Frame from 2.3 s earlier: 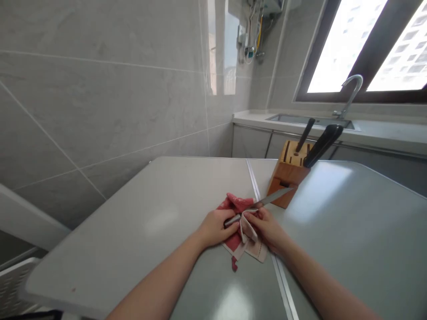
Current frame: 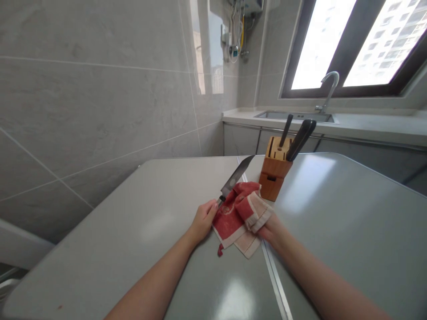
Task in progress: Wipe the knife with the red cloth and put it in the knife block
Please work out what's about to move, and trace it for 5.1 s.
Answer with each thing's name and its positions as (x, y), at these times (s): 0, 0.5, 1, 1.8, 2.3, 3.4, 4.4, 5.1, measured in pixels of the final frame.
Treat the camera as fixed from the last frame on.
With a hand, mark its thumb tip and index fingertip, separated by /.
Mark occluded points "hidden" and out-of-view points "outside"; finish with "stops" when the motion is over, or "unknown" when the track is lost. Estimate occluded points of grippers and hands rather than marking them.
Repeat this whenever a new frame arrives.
slim kitchen knife with dark handle: (232, 182) (247, 194) (252, 197) (250, 196) (236, 186) (241, 195) (236, 203) (247, 149)
red and beige cloth: (240, 218) (233, 226) (236, 223) (237, 222) (236, 222) (236, 230) (241, 238) (235, 234)
left hand: (219, 204)/(218, 215) (229, 213)/(230, 221) (232, 217)/(235, 218) (229, 216)/(227, 223) (223, 208)/(225, 215) (225, 210)/(222, 206) (240, 207)/(237, 206) (243, 159)/(234, 159)
right hand: (252, 193)/(245, 199) (234, 212)/(233, 207) (235, 207)/(234, 208) (236, 206)/(235, 206) (237, 205)/(235, 203) (231, 214)/(230, 213) (232, 218)/(229, 220) (228, 220)/(229, 224)

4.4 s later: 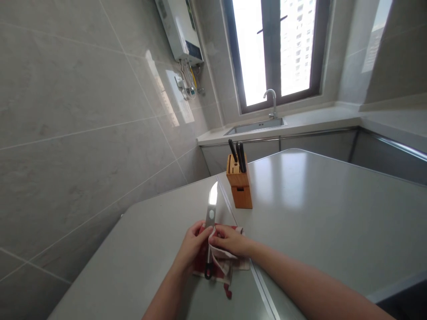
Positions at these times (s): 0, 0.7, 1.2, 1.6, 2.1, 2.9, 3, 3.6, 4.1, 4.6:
slim kitchen knife with dark handle: (210, 224) (198, 178) (205, 171) (204, 169) (206, 173) (218, 157) (221, 161) (228, 165) hidden hidden
cleaver with black handle: (242, 158) (242, 158) (242, 158) (242, 158) (242, 158) (242, 158) (242, 158) (242, 158) (247, 166) (242, 164)
left hand: (212, 227)/(212, 227) (197, 187)/(193, 189) (210, 176)/(203, 178) (210, 174)/(200, 177) (212, 176)/(201, 179) (221, 160)/(214, 153) (225, 164)/(218, 158) (231, 163)/(229, 164) (249, 159)/(251, 155) (244, 165)/(243, 159)
right hand: (207, 241)/(209, 243) (207, 244)/(210, 247) (208, 245)/(209, 244) (208, 245)/(211, 246) (208, 246)/(212, 246) (209, 246)/(213, 246) (209, 246)/(214, 246) (209, 246)/(212, 246) (208, 247)/(216, 246) (207, 248)/(217, 247)

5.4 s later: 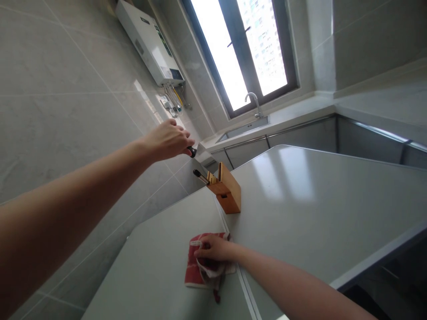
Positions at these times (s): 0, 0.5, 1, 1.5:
red and beige cloth: (207, 263) (206, 264) (201, 259) (204, 251)
cleaver with black handle: (203, 157) (161, 134) (182, 207) (195, 215)
left hand: (189, 155)/(186, 148) (132, 164)/(129, 157) (174, 240)/(174, 237) (184, 243)/(185, 242)
right hand: (195, 257)/(201, 255) (193, 254)/(196, 255) (203, 227)/(202, 232) (208, 221)/(205, 225)

